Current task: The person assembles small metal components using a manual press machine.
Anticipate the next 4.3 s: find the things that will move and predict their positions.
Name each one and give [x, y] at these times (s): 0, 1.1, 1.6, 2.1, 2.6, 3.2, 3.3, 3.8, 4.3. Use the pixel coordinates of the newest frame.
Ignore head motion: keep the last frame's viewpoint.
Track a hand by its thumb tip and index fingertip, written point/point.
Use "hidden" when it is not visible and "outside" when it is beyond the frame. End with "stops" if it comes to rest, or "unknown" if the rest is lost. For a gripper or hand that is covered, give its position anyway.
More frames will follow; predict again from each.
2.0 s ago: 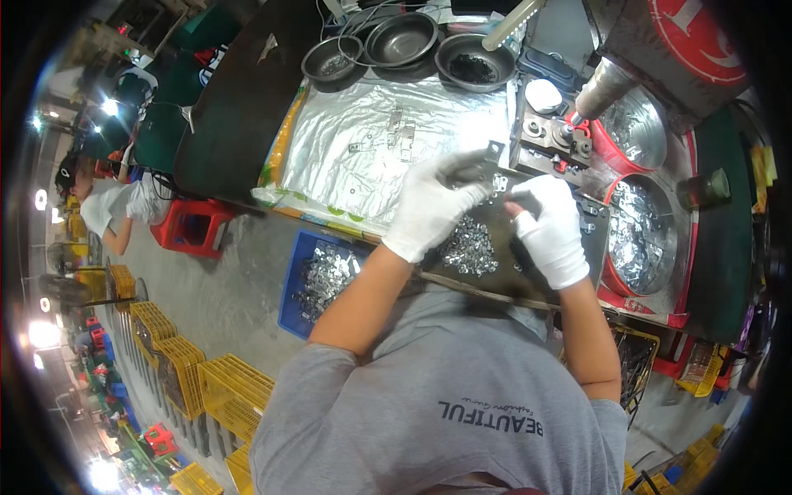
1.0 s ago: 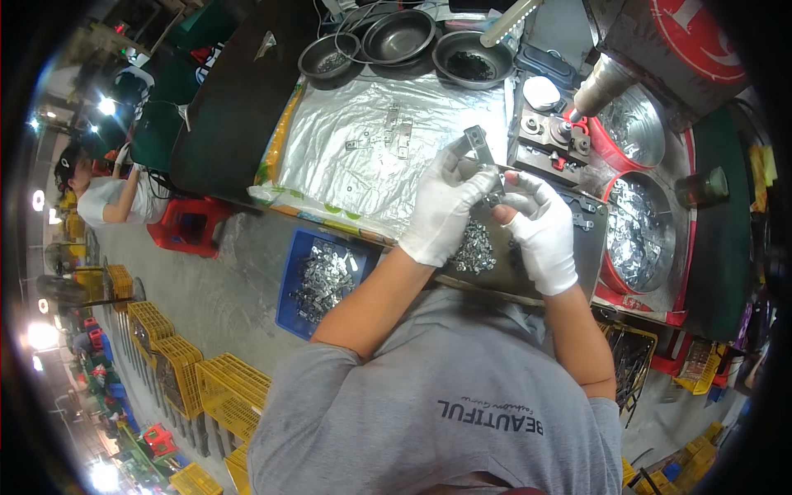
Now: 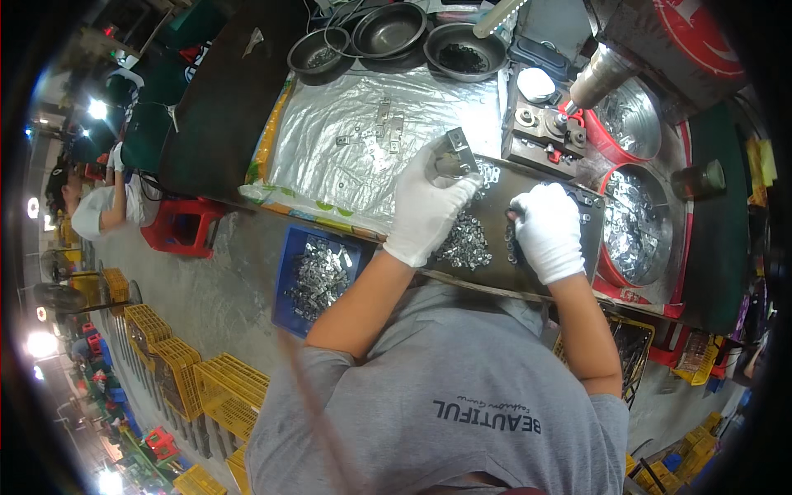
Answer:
metal hinge bracket: [460, 150] [506, 176] [510, 177] [497, 165] [496, 165] [498, 163] [499, 162] [496, 161] [510, 171]
left hand: [478, 175]/[457, 140] [504, 212]/[497, 168] [509, 212]/[500, 168] [500, 197]/[492, 153] [501, 198]/[492, 154] [504, 196]/[495, 150] [505, 195]/[496, 149] [502, 195]/[492, 150] [516, 208]/[509, 160]
right hand: [516, 212]/[519, 214] [510, 201]/[516, 189] [514, 200]/[519, 194] [515, 226]/[512, 218] [505, 224]/[508, 212] [506, 218]/[510, 208] [508, 216]/[513, 203] [506, 214]/[511, 205] [517, 201]/[518, 191]

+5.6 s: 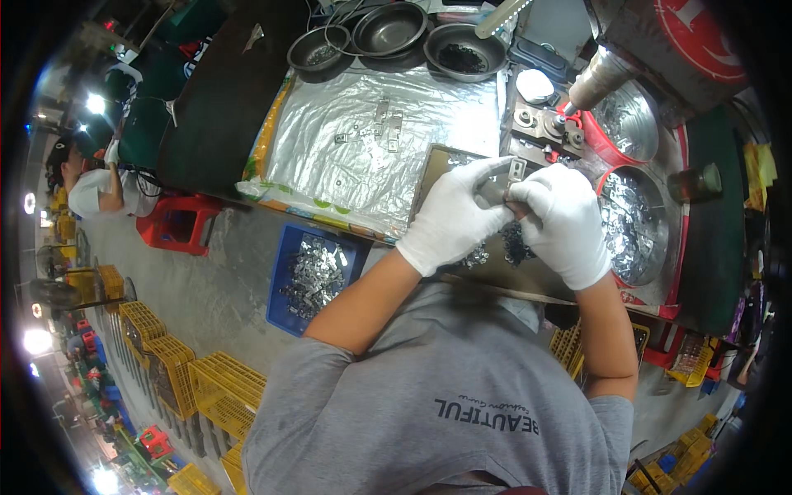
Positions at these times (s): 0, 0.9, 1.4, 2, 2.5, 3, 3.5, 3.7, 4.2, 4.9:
metal hinge bracket: [516, 174] [520, 174] [525, 177] [519, 175] [520, 179] [525, 188] [533, 188] [534, 188] [533, 185] [529, 183]
left hand: [519, 210]/[514, 160] [519, 209]/[519, 161] [517, 210]/[520, 164] [518, 213]/[513, 162] [520, 216]/[511, 162] [523, 226]/[520, 173] [526, 224]/[525, 172] [527, 227]/[529, 172] [518, 223]/[523, 168] [523, 216]/[519, 166]
right hand: [520, 205]/[519, 194] [523, 198]/[525, 187] [513, 199]/[524, 187] [523, 205]/[525, 198] [521, 210]/[521, 202] [527, 217]/[526, 209] [532, 218]/[529, 208] [530, 218]/[530, 208] [533, 215]/[531, 209] [528, 210]/[527, 202]

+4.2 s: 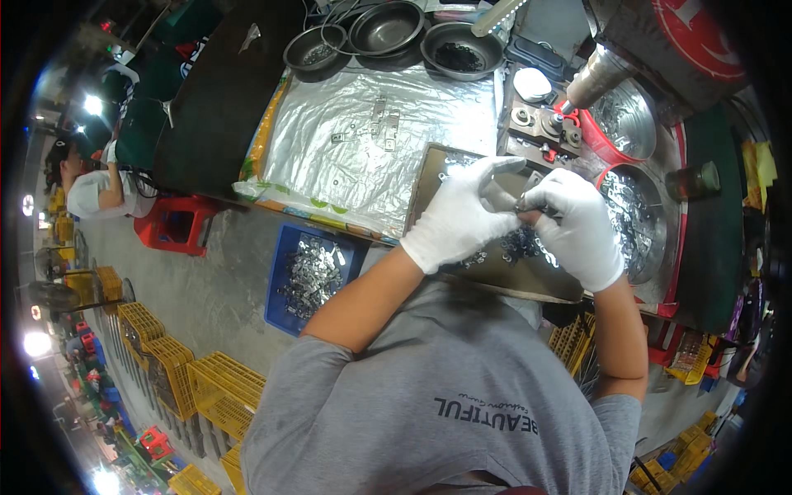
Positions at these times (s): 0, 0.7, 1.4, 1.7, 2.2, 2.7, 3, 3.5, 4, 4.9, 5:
metal hinge bracket: [531, 184] [527, 182] [528, 182] [529, 182] [517, 173] [522, 178] [540, 191] [537, 189] [529, 182] [506, 164] [510, 163]
left hand: [516, 222]/[521, 167] [521, 216]/[517, 165] [523, 221]/[525, 169] [523, 219]/[520, 168] [513, 209]/[509, 152] [517, 211]/[515, 157] [533, 220]/[531, 169] [533, 223]/[528, 172] [525, 214]/[519, 161] [511, 192]/[502, 148] [515, 193]/[506, 149]
right hand: [530, 214]/[529, 208] [526, 209]/[525, 201] [535, 213]/[537, 216] [538, 213]/[539, 202] [563, 254]/[565, 251] [577, 247]/[577, 240] [565, 209]/[564, 195] [540, 208]/[549, 208] [568, 203]/[574, 191] [571, 217]/[573, 212] [570, 222]/[571, 216]

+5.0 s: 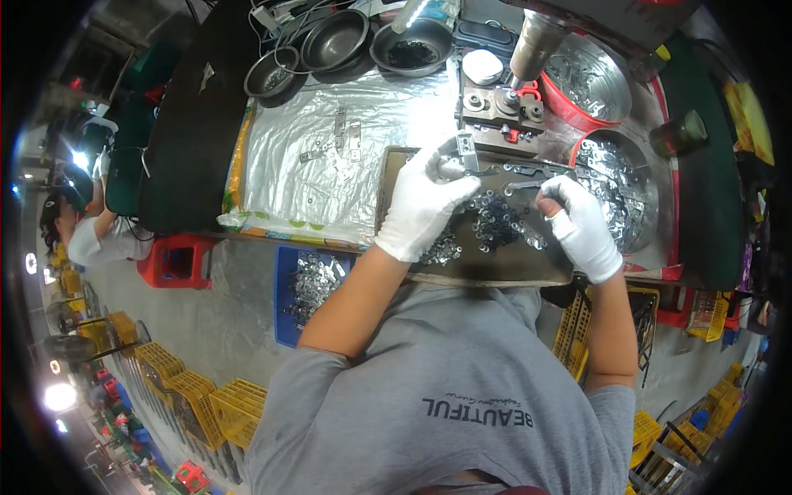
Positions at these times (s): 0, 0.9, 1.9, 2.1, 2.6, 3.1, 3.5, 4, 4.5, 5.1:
metal hinge bracket: [468, 153] [497, 138] [500, 93] [501, 92] [498, 86] [467, 103] [438, 120] [398, 146] [373, 154] [398, 151]
long flat metal link arm: [528, 186] [519, 186] [529, 129] [530, 129] [530, 113] [539, 113] [539, 111] [476, 179] [445, 163] [478, 166]
left hand: [477, 184]/[463, 140] [498, 162]/[485, 118] [507, 109]/[506, 77] [508, 106]/[509, 77] [498, 87]/[498, 64] [492, 82]/[492, 85] [496, 81]/[496, 75] [427, 147]/[425, 146] [404, 154]/[399, 143] [426, 156]/[419, 135]
right hand: [544, 201]/[545, 195] [516, 162]/[518, 160] [528, 102]/[529, 110] [524, 96]/[529, 110] [526, 115]/[531, 127] [530, 105]/[536, 114] [536, 107]/[538, 116] [501, 202]/[510, 174] [465, 221]/[460, 219] [466, 188]/[467, 184]

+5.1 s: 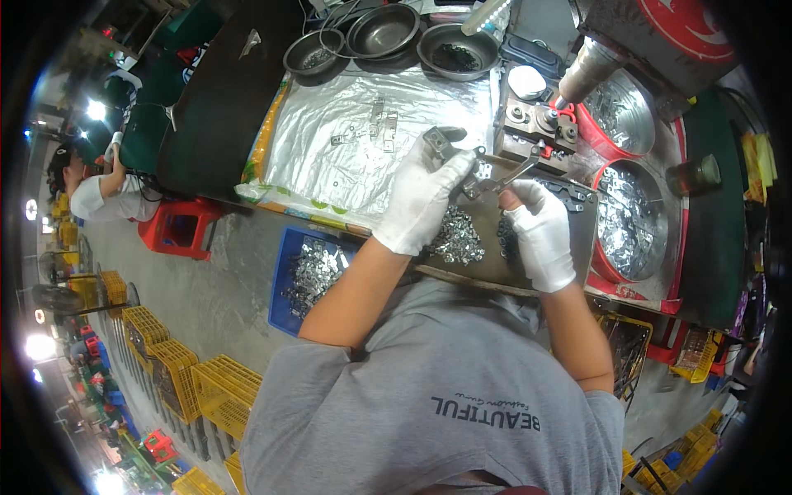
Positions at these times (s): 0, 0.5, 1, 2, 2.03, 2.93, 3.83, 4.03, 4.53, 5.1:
metal hinge bracket: [439, 146] [435, 147] [409, 145] [472, 179] [473, 179] [440, 177] [451, 180] [478, 183] [490, 182] [487, 177]
long flat metal link arm: [517, 172] [509, 174] [478, 176] [506, 239] [506, 240] [483, 229] [495, 230] [511, 238] hidden hidden
left hand: [467, 156]/[461, 134] [463, 159]/[453, 140] [442, 156]/[430, 132] [489, 208]/[492, 169] [491, 209]/[494, 169] [463, 194]/[461, 162] [471, 193]/[467, 168] [496, 203]/[496, 176] [509, 202]/[508, 173] [507, 196]/[503, 164]
right hand: [499, 192]/[498, 189] [491, 203]/[491, 200] [476, 233]/[473, 231] [505, 210]/[496, 196] [505, 210]/[496, 197] [523, 208]/[524, 200] [526, 207]/[528, 203] [527, 199]/[525, 207] [518, 209]/[528, 204] [521, 225]/[527, 220]

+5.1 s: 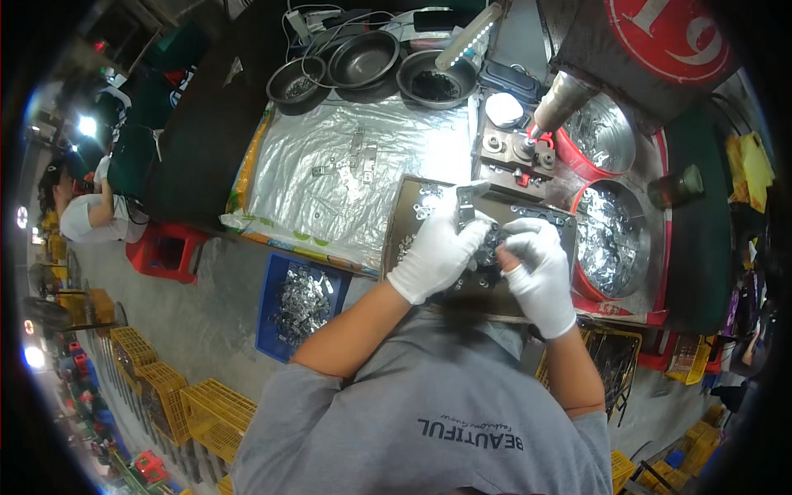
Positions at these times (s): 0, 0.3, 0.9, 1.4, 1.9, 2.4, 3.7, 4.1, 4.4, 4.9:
metal hinge bracket: [467, 207] [464, 202] [459, 195] [470, 193] [469, 197] [474, 187] [470, 193] [456, 189] [460, 187] [464, 189]
left hand: [486, 225]/[483, 193] [484, 216]/[480, 184] [482, 212]/[477, 178] [490, 211]/[486, 177] [496, 213]/[488, 179] [498, 205]/[491, 171] [497, 209]/[490, 180] [482, 205]/[474, 170] [488, 205]/[479, 170] [491, 209]/[482, 175]
right hand: [500, 253]/[506, 248] [496, 263]/[503, 252] [490, 268]/[491, 253] [498, 267]/[499, 253] [500, 265]/[501, 253] [515, 250]/[522, 239] [509, 259]/[514, 246] [600, 241]/[602, 236] [578, 243]/[577, 236] [584, 247]/[588, 234]

